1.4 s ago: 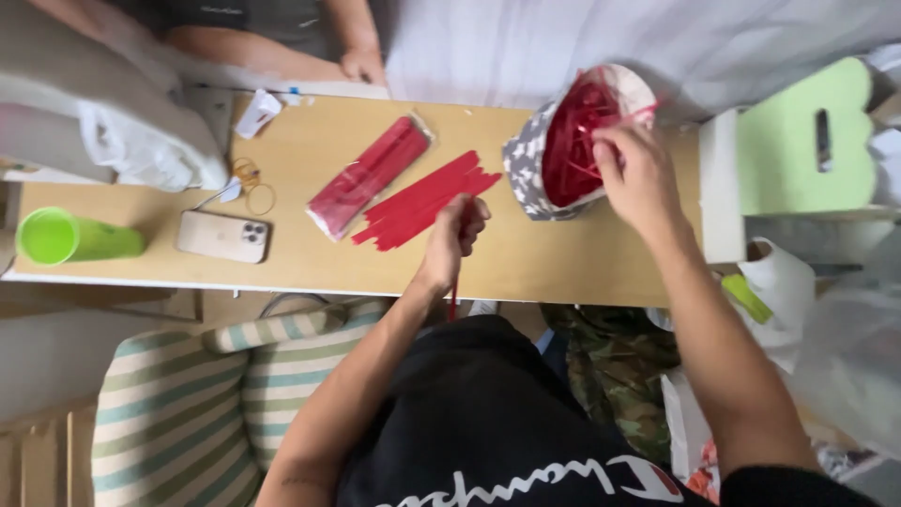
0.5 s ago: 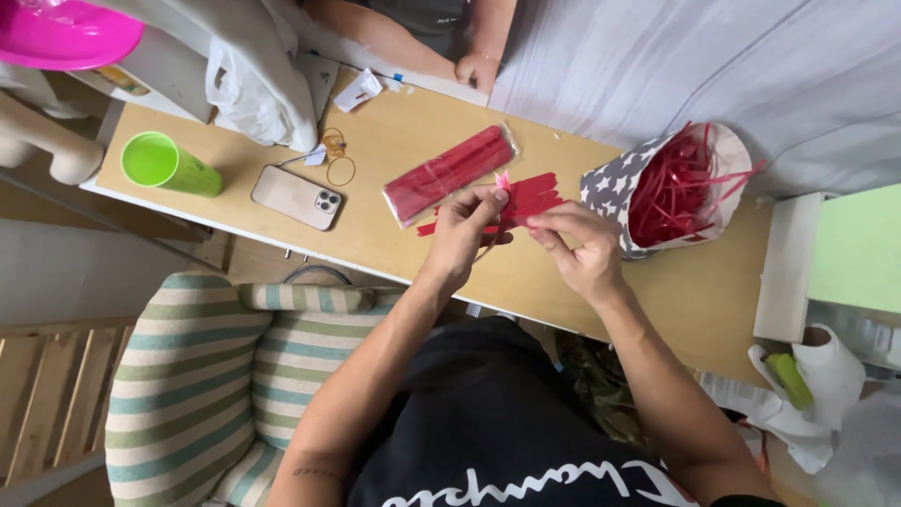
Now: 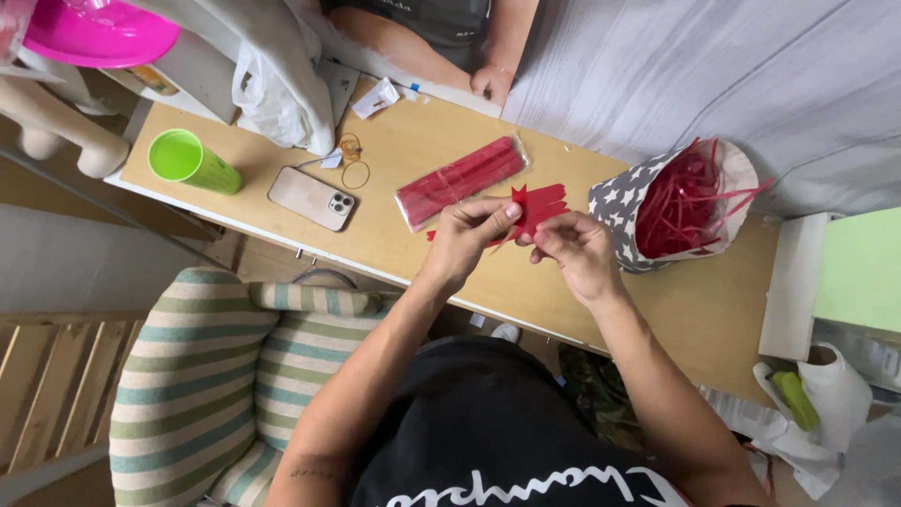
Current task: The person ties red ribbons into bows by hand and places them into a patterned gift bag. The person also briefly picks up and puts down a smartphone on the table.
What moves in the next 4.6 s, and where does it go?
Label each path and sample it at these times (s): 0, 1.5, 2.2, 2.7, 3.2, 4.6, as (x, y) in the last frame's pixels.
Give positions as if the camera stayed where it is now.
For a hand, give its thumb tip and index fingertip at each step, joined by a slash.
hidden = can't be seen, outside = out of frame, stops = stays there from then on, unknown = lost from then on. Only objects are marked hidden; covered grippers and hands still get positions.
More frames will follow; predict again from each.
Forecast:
red pull-bow ribbon: (518, 218) (552, 229) (557, 235) (571, 236) (571, 233) (585, 235)
left hand: (524, 208)/(525, 200) (553, 235)/(545, 188) (557, 220)/(555, 209) (569, 217)/(570, 212) (574, 204)/(575, 199) (592, 196)/(595, 199)
right hand: (538, 230)/(539, 223) (547, 230)/(556, 227) (553, 227)/(561, 226) (568, 225)/(568, 224) (577, 226)/(579, 224) (578, 218)/(570, 235)

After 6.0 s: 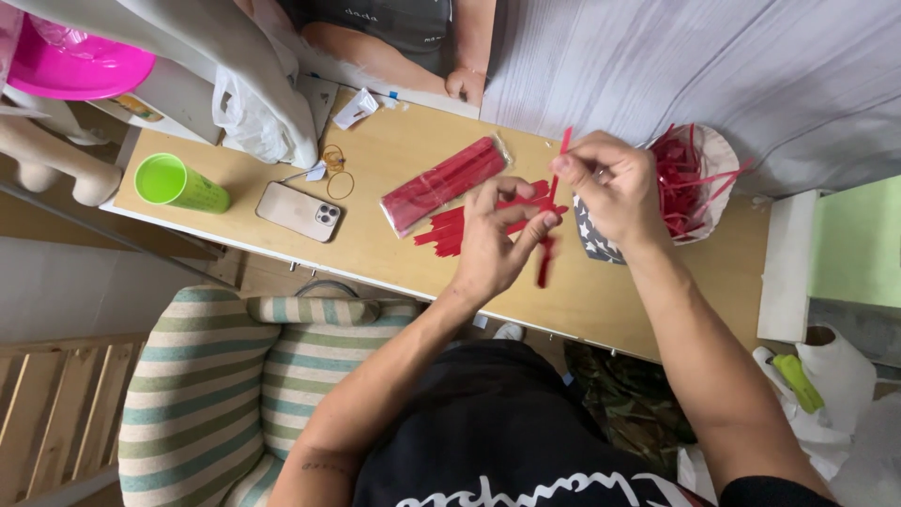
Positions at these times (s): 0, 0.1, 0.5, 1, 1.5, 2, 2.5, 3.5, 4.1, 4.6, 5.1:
red pull-bow ribbon: (550, 214) (558, 225) (563, 264) (550, 255) (527, 250) (504, 210) (508, 232) (492, 257) (510, 252) (509, 268) (505, 251)
left hand: (553, 217)/(547, 225) (562, 236)/(553, 239) (564, 270)/(563, 274) (552, 252)/(545, 257) (528, 216)/(536, 203) (468, 154)/(475, 151) (491, 165)/(481, 164) (514, 226)/(508, 224) (528, 250)/(522, 219) (525, 241)/(527, 220) (515, 223)/(516, 211)
right hand: (552, 157)/(558, 172) (570, 127)/(574, 145) (634, 84)/(620, 87) (551, 187)/(549, 194) (534, 217)/(532, 222) (561, 220)/(549, 220) (563, 252)/(557, 244) (517, 232)/(524, 224) (535, 219)/(531, 214) (525, 221)/(527, 215) (521, 229)/(518, 229)

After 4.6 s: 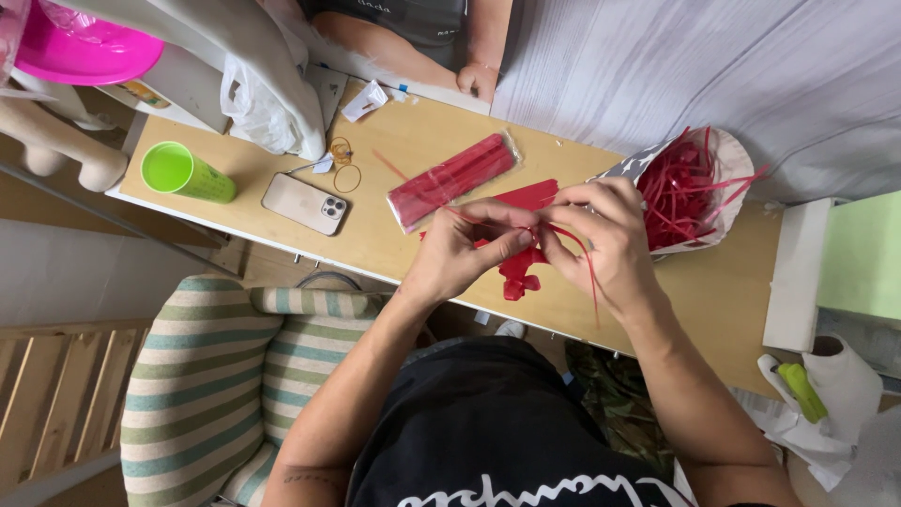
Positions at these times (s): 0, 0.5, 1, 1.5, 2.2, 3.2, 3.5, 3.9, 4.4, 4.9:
red pull-bow ribbon: (520, 270) (516, 253) (524, 264) (520, 239) (523, 253) (520, 252) (488, 232) (502, 239) (495, 228) (497, 232)
left hand: (537, 243)/(540, 222) (527, 225)/(529, 213) (521, 219)/(520, 214) (525, 217)/(526, 210) (532, 221)/(530, 214) (519, 226)/(526, 218) (493, 205)/(501, 198) (509, 213)/(514, 204) (502, 211)/(508, 205) (506, 204)/(510, 197)
right hand: (536, 223)/(539, 216) (533, 230)/(529, 230) (531, 240)/(527, 237) (533, 231)/(534, 224) (526, 234)/(543, 239) (570, 240)/(565, 255) (565, 232)/(569, 255) (502, 234)/(515, 228) (499, 236)/(508, 227) (503, 227)/(503, 237)

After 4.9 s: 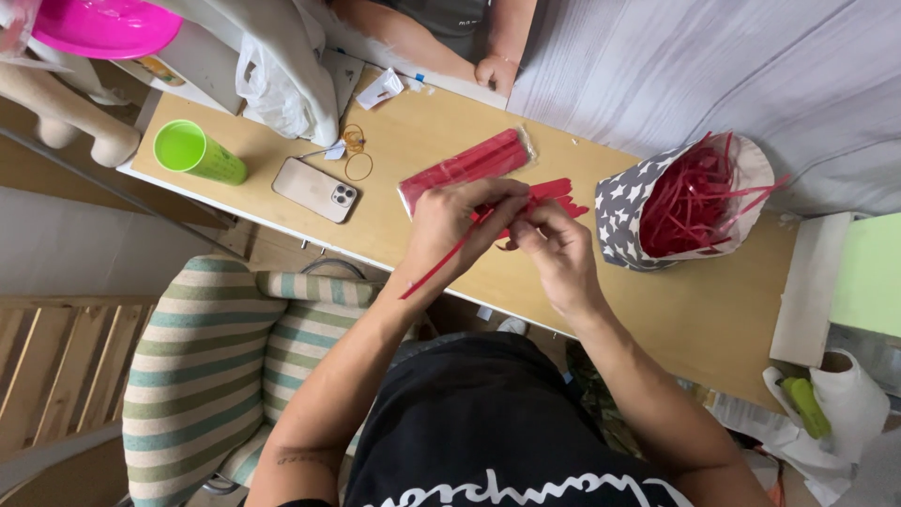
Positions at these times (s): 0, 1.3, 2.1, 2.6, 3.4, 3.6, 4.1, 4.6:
red pull-bow ribbon: (510, 230) (624, 217) hidden hidden hidden hidden hidden hidden
red pull-bow ribbon: hidden hidden hidden (503, 215) (477, 194) (506, 201) (532, 178) (537, 204)
left hand: (520, 202)/(525, 195) (569, 184)/(571, 180) unknown
right hand: (515, 225)/(515, 235) (799, 265)/(787, 292) outside (595, 390)/(580, 364) (529, 291)/(528, 288) (510, 275)/(517, 262) (513, 243)/(515, 243) (574, 232)/(574, 230)

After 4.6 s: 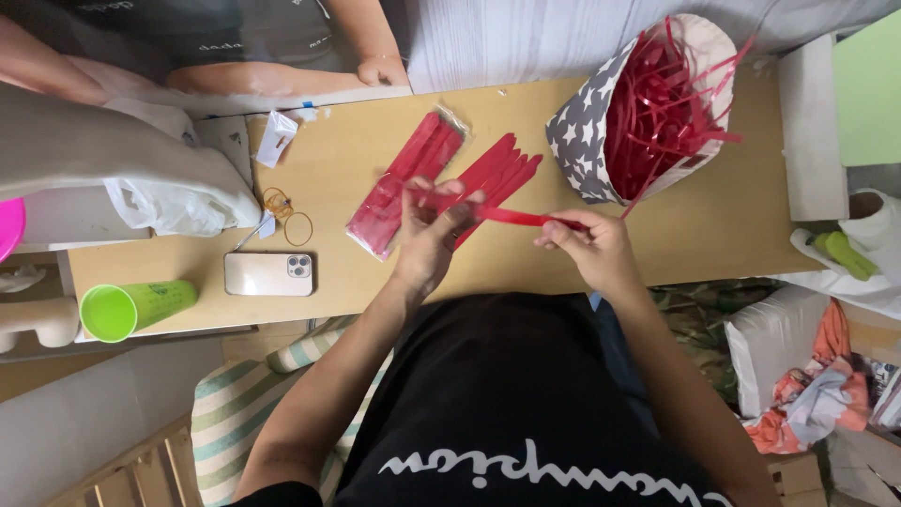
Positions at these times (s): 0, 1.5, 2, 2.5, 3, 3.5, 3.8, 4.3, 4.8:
red pull-bow ribbon: (493, 213) (549, 221) (530, 233) (540, 231) (536, 229) (535, 232) (534, 237) (541, 240) (545, 233)
left hand: (468, 207)/(431, 188) (542, 230)/(540, 226) (530, 223)/(515, 216) (539, 231)/(533, 205) (531, 214)/(531, 187) (543, 237)/(535, 187) (542, 240)/(538, 190) (541, 242)/(540, 227) (549, 244)/(554, 226)
right hand: (544, 226)/(544, 219) (546, 236)/(556, 235) (542, 233)/(542, 231) (540, 241)/(548, 235) (542, 253)/(545, 251) (530, 255)/(542, 242) (534, 249)/(544, 239) (530, 245)/(542, 240) (539, 245)/(548, 238)

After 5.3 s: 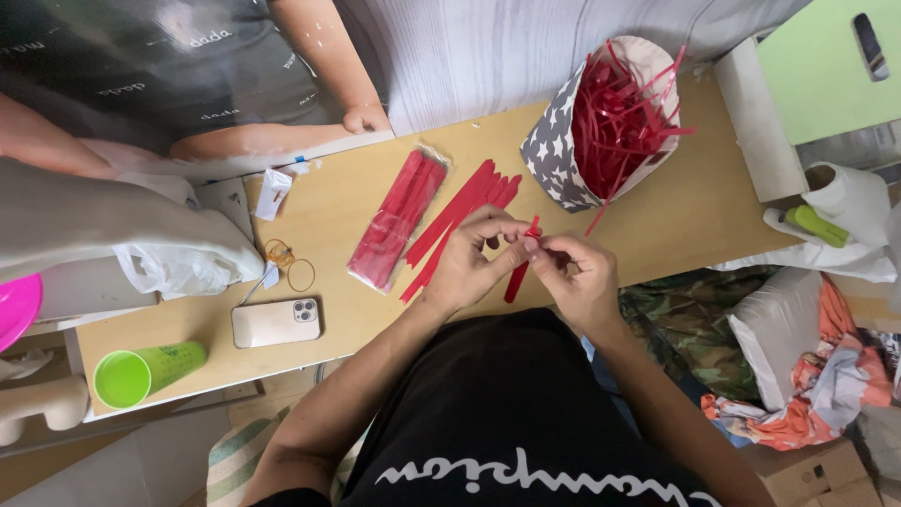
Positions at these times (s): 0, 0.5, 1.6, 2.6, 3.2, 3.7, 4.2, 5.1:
red pull-bow ribbon: (527, 253) (523, 259) (510, 247) (510, 246) (527, 245) (527, 270) (526, 261) (517, 270)
left hand: (537, 244)/(537, 232) (537, 239)/(539, 238) (530, 230)/(527, 230) (524, 234)/(524, 237) (533, 259)/(525, 267) (528, 284)/(531, 278) (529, 269)/(527, 273) (528, 261)/(524, 234)
right hand: (526, 249)/(530, 249) (522, 252)/(522, 257) (519, 240)/(524, 223) (524, 232)/(519, 231) (560, 157)/(561, 162) (666, 87)/(651, 79) (528, 226)/(528, 224) (516, 257)/(518, 263)

